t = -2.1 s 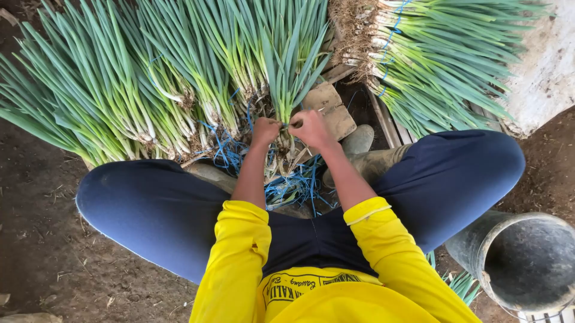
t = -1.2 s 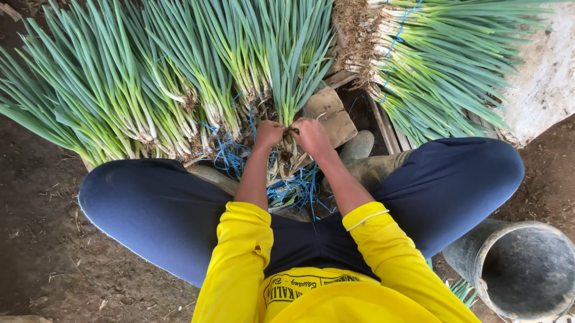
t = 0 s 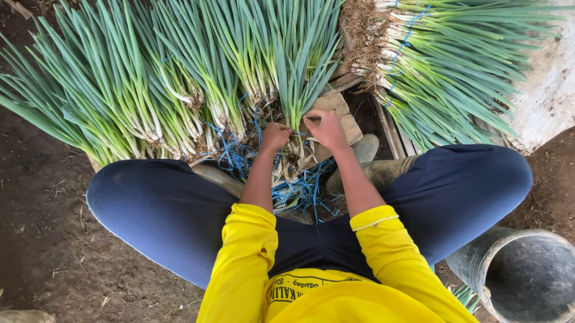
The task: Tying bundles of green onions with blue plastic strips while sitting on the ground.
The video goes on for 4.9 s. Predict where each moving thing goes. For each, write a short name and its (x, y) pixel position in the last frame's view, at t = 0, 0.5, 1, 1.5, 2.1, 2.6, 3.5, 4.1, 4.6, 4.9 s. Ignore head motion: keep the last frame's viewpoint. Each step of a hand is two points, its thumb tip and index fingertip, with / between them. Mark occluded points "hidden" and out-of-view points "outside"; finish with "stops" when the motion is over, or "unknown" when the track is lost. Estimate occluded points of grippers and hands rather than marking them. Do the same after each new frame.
thin blue plastic tie: (296, 135) (290, 134) (287, 139) (284, 139) (288, 140) (287, 142) (287, 137) stops
left hand: (289, 131)/(288, 129) (285, 134)/(286, 134) (278, 137)/(279, 136) (272, 135)/(276, 136) (281, 139)/(281, 140) (277, 141)/(276, 135) (278, 139)/(277, 139) (280, 136)/(280, 135) stops
right hand: (304, 122)/(303, 119) (294, 137)/(293, 132) (293, 139)/(290, 139) (294, 139)/(294, 140) (297, 138)/(294, 137) (295, 140)/(294, 140) (286, 137)/(285, 133) stops

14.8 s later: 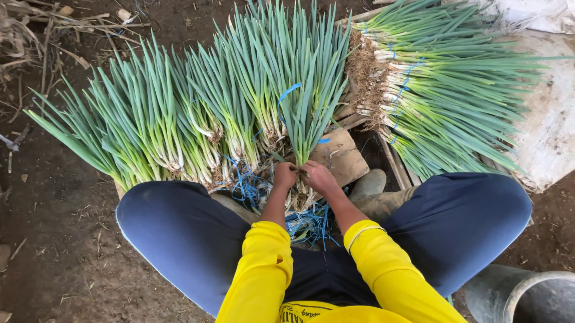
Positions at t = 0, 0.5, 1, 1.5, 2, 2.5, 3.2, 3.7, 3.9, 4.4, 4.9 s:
bundle of green onions: (305, 130) (305, 132) (306, 132) (305, 129) (304, 130) (306, 130) (317, 124) (356, 104) (382, 103) (465, 84) (487, 103)
thin blue plastic tie: (298, 170) (299, 171) (300, 170) (299, 169) (299, 171) (301, 171) (309, 165) (345, 157) (358, 158) (410, 140) (412, 100)
left hand: (293, 172)/(297, 170) (294, 170)/(295, 170) (294, 170)/(293, 170) (293, 170)/(293, 171) (290, 169)/(292, 175) (290, 170)/(290, 172) (317, 161)/(296, 160) (336, 170)/(315, 155) (331, 175)/(318, 157) (310, 152)/(315, 158) (306, 163)/(307, 163)
right hand: (298, 174)/(301, 170) (301, 173)/(300, 169) (301, 174)/(301, 168) (304, 174)/(298, 168) (306, 173)/(303, 168) (307, 172)/(307, 167) (316, 154)/(314, 160) (316, 134)/(324, 144) (331, 125)/(323, 131) (341, 117)/(350, 109) (406, 102)/(414, 103)

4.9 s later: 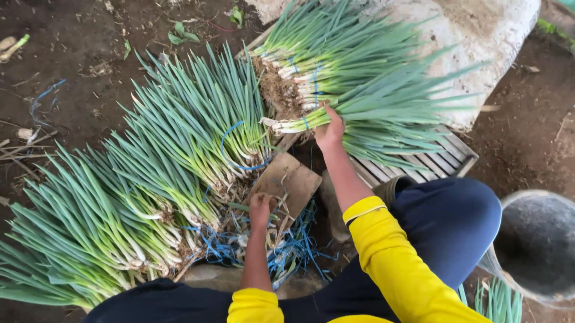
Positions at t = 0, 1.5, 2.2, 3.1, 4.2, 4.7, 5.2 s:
bundle of green onions: (364, 103) outside (229, 100) stops
thin blue plastic tie: (305, 123) (275, 31) (252, 74) stops
blue plastic strip: (224, 153) (224, 153) (224, 153) (245, 188) (252, 183) (258, 198) (176, 196)
left hand: (268, 195)/(269, 194) (249, 216)/(252, 213) (155, 188)/(155, 178) (226, 206)/(228, 190) (240, 200)/(243, 194) (241, 198)/(243, 192) (169, 204)/(171, 215)
right hand: (326, 103)/(333, 99) (297, 54)/(296, 45) (245, 152)/(244, 150) (241, 195)/(239, 191) (238, 197)/(245, 195) (234, 200)/(244, 196) (248, 240)/(240, 241)

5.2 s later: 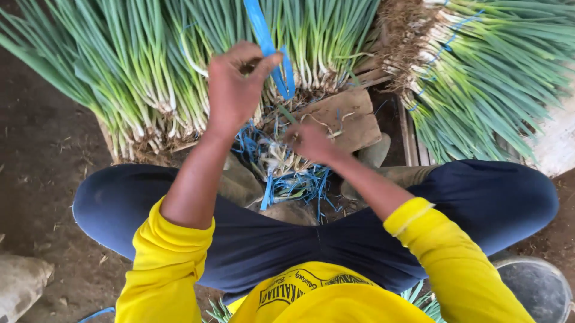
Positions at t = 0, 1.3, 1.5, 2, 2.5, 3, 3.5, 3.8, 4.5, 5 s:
blue plastic strip: (271, 56) (243, 86) (284, 115) (334, 124) (331, 119) (326, 117) (317, 102) (320, 98) (306, 112) (305, 121)
blue plastic strip: hidden (340, 98) (343, 95) (340, 129) (338, 126) (333, 122) (322, 106) (323, 105) (310, 119) (310, 126)
narrow blue plastic strip: hidden hidden hidden hidden hidden hidden hidden (326, 183) (340, 162) (329, 149)
left hand: (279, 58)/(273, 71) (238, 64)/(241, 61) (286, 84)/(286, 81) (329, 100)/(331, 99) (335, 102)/(327, 106) (337, 114)/(335, 109) (330, 102)/(320, 98) (335, 100)/(325, 97) (313, 108)/(302, 84) (326, 113)/(320, 96)
right hand: (294, 145)/(286, 141) (334, 82)/(333, 88) (340, 93)/(345, 98) (340, 117)/(346, 120) (335, 125)/(344, 121) (330, 124)/(337, 121) (334, 170)/(331, 173) (328, 165)/(326, 169) (349, 130)/(348, 116) (332, 114)/(332, 96)

